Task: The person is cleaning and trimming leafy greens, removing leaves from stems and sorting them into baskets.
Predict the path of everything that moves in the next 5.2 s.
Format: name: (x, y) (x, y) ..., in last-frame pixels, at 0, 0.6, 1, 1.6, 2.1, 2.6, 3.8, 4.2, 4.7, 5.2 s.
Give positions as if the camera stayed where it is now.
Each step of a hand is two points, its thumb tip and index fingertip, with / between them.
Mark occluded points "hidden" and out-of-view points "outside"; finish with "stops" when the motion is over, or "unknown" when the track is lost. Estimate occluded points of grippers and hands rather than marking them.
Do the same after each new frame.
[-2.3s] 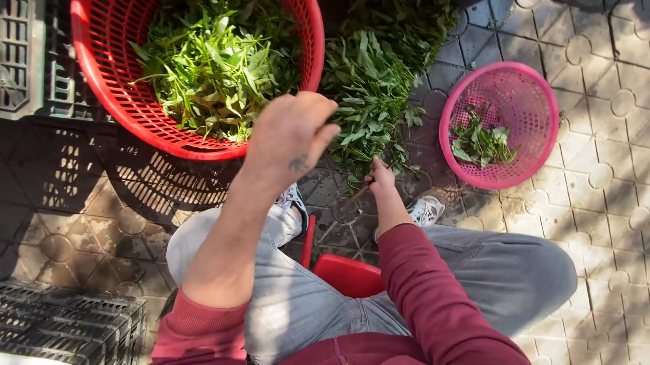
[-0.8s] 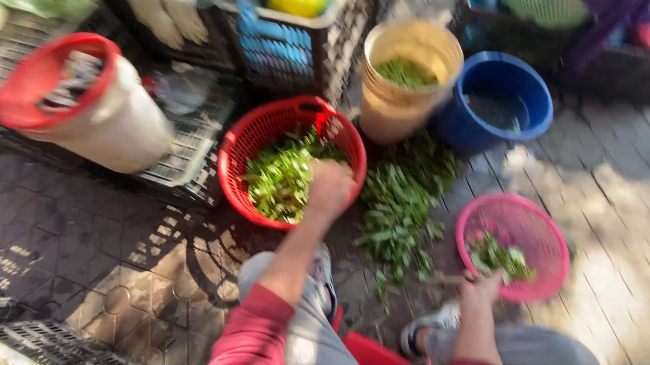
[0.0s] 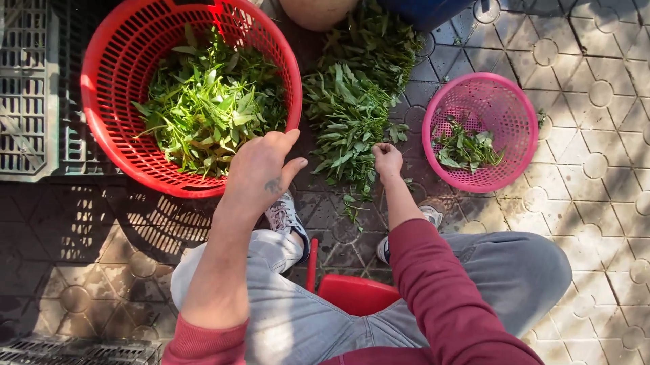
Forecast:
knife with dark handle: hidden hidden (387, 180) (398, 186) (395, 193) (366, 216) (372, 204) (376, 200) (386, 223) (356, 213)
left hand: (304, 161)/(297, 132) (310, 175)/(308, 148) (308, 189)/(308, 158) (309, 169)/(313, 149) (358, 167)/(357, 164) (359, 160)/(361, 161) (317, 161)/(311, 138) (313, 173)/(305, 159) (307, 177)/(306, 146) (317, 185)/(316, 153)
right hand: (372, 146)/(375, 145) (396, 169)/(400, 166) (393, 156)/(395, 152) (375, 161)/(373, 157) (375, 163)/(372, 159) (365, 162)/(359, 157) (359, 169)/(363, 172) (359, 169)/(363, 169) (370, 186)/(370, 181) (354, 191)/(357, 186)

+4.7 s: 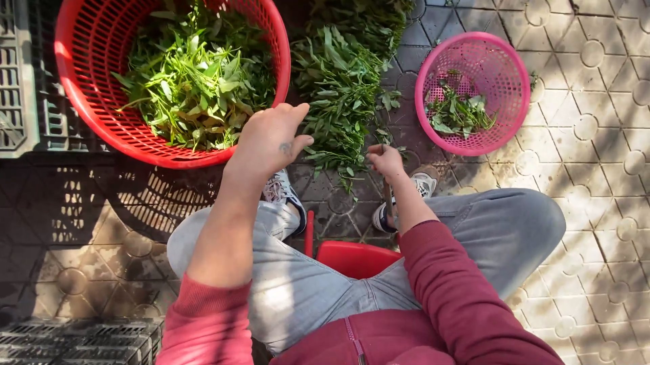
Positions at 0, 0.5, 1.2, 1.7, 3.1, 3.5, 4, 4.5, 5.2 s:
knife with dark handle: (387, 191) (356, 183) (384, 170) (370, 181) (387, 180) (375, 183) (369, 170) (377, 180) (376, 179)
long-stemmed green sprig: hidden hidden (356, 134) (356, 157) (347, 143) (345, 136) (358, 153) (344, 136) (342, 130)
left hand: (308, 139)/(306, 107) (320, 147)/(317, 114) (345, 144)/(344, 140) (351, 153)/(346, 155) (336, 152)/(331, 138) (330, 131)/(325, 132) (347, 153)/(348, 154) (339, 121)/(341, 121) (340, 125)/(341, 128)
right hand: (370, 155)/(369, 150) (353, 162)/(356, 157) (370, 129)/(368, 129) (381, 116)/(376, 117) (359, 145)/(358, 142) (371, 127)/(362, 126) (387, 113)/(386, 112) (350, 137)/(350, 129) (355, 125)/(352, 114)

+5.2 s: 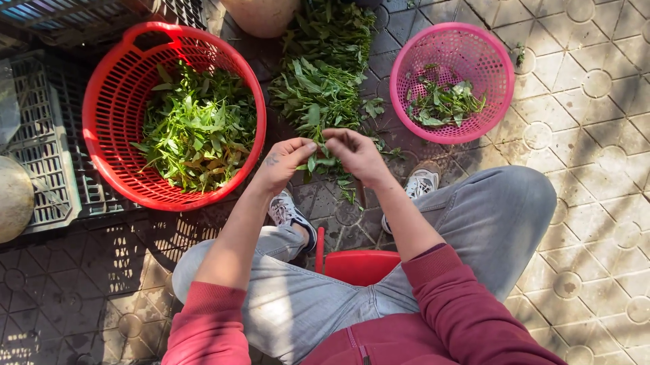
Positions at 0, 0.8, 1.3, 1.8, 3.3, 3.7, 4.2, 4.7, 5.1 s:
knife with dark handle: (360, 187) (360, 181) (368, 187) (374, 192) (372, 193) (377, 186) (371, 187) (347, 189) (370, 200)
long-stemmed green sprig: (318, 148) (300, 147) hidden hidden hidden hidden hidden hidden hidden
small leafy sprig: hidden hidden hidden hidden hidden (354, 162) (333, 146) (335, 160) hidden
left hand: (316, 145)/(318, 147) (301, 134)/(306, 131) (198, 127)/(171, 109) (270, 137)/(266, 119) (224, 133)/(199, 117) (266, 146)/(257, 121) (316, 150)/(315, 147) (321, 154)/(315, 156) (220, 135)/(175, 113)
right hand: (327, 141)/(324, 132) (335, 149)/(333, 149) (368, 164)/(368, 162) (350, 159)/(352, 158) (368, 156)/(368, 157) (355, 150)/(355, 152) (361, 127)/(352, 133) (357, 125)/(351, 128) (384, 152)/(377, 161)

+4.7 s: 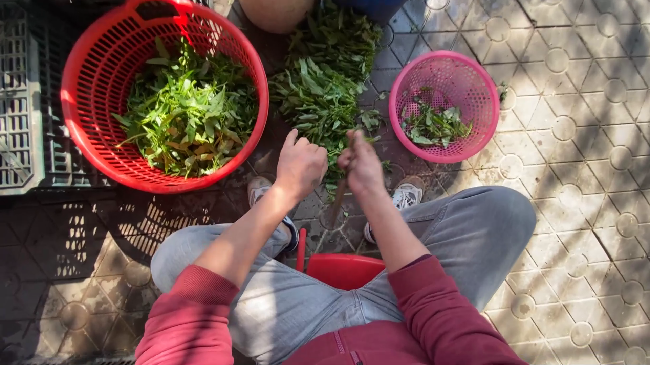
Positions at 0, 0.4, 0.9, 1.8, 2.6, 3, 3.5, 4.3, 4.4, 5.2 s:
knife with dark handle: (340, 193) (356, 208) (355, 207) (350, 190) (356, 210) (341, 209) (360, 190) (352, 195) (350, 203) (349, 200)
small leafy sprig: hidden hidden (338, 181) (325, 153) hidden hidden hidden hidden hidden hidden
sprig with long leaves: hidden hidden hidden hidden hidden (335, 186) (326, 160) (313, 162) (313, 165) (305, 160)
left hand: (321, 155)/(315, 156) (222, 119)/(179, 89) (275, 149)/(267, 117) (314, 149)/(314, 153) (233, 122)/(194, 97) (267, 151)/(259, 121) (311, 160)/(314, 152) (314, 154)/(315, 160) (314, 155)/(318, 162) (312, 145)/(313, 149)
right hand: (360, 132)/(352, 134) (375, 163)/(367, 171) (346, 172)/(347, 172) (353, 137)/(338, 137) (364, 175)/(361, 179) (339, 178)/(340, 178) (341, 157)/(341, 159) (343, 140)/(333, 145) (335, 145)/(329, 145) (335, 147)/(329, 143)

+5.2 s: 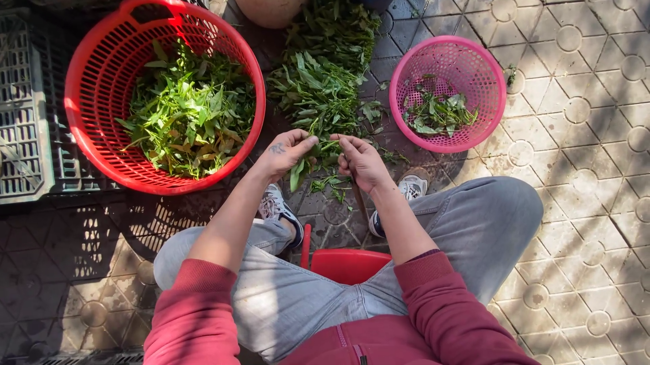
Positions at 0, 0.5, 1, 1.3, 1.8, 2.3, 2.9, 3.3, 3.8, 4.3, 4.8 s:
knife with dark handle: (357, 193) (382, 170) (349, 211) (358, 212) (351, 182) (348, 199) (368, 202) (375, 190) (357, 181) (362, 179) (356, 184)
sprig with long leaves: (311, 154) (300, 125) hidden hidden hidden hidden hidden hidden hidden hidden hidden
short green sprig: hidden hidden (332, 182) (333, 185) (327, 152) (325, 153) hidden hidden hidden hidden hidden
bushy green sprig: hidden hidden hidden hidden hidden hidden hidden (355, 164) (328, 152) (322, 137) (320, 136)
left hand: (317, 138)/(319, 142) (299, 147)/(298, 130) (257, 127)/(231, 89) (275, 141)/(259, 106) (321, 152)/(323, 147) (319, 151)/(319, 158) (254, 126)/(237, 102) (273, 142)/(267, 116) (321, 155)/(323, 134) (316, 137)/(316, 142) (322, 134)/(320, 139)
right hand: (341, 139)/(334, 136) (417, 122)/(402, 136) (345, 173)/(344, 175) (342, 177)/(343, 178) (334, 147)/(335, 146) (334, 141)/(329, 138) (373, 166)/(376, 161) (361, 157)/(364, 157) (338, 137)/(329, 140) (358, 126)/(344, 120) (344, 137)/(332, 125)

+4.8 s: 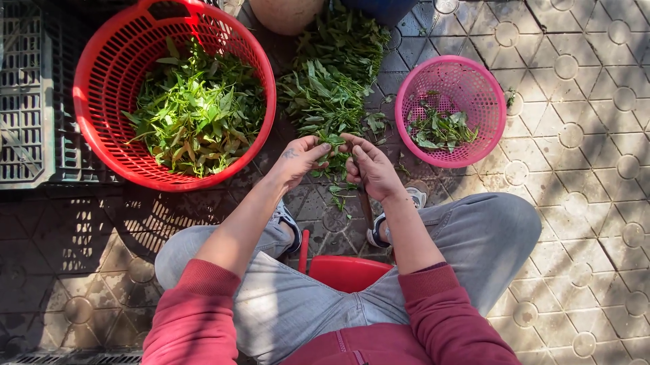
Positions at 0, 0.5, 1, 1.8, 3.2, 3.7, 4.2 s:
knife with dark handle: (364, 195) (358, 197) (375, 180) (359, 196) (346, 186) (367, 192) (364, 190)
bushy green sprig: (331, 145) (332, 148) (261, 102) hidden hidden hidden hidden
small leafy sprig: hidden hidden hidden (349, 170) (331, 142) hidden hidden
left hand: (334, 143)/(331, 148) (338, 151)/(334, 151) (274, 112)/(265, 103) (270, 137)/(255, 101) (328, 147)/(329, 150) (214, 100)/(199, 86) (268, 122)/(261, 106)
right hand: (355, 147)/(344, 135) (345, 151)/(341, 140) (395, 135)/(387, 147) (354, 162)/(355, 164) (344, 137)/(337, 133) (363, 165)/(363, 161) (349, 157)/(351, 154)

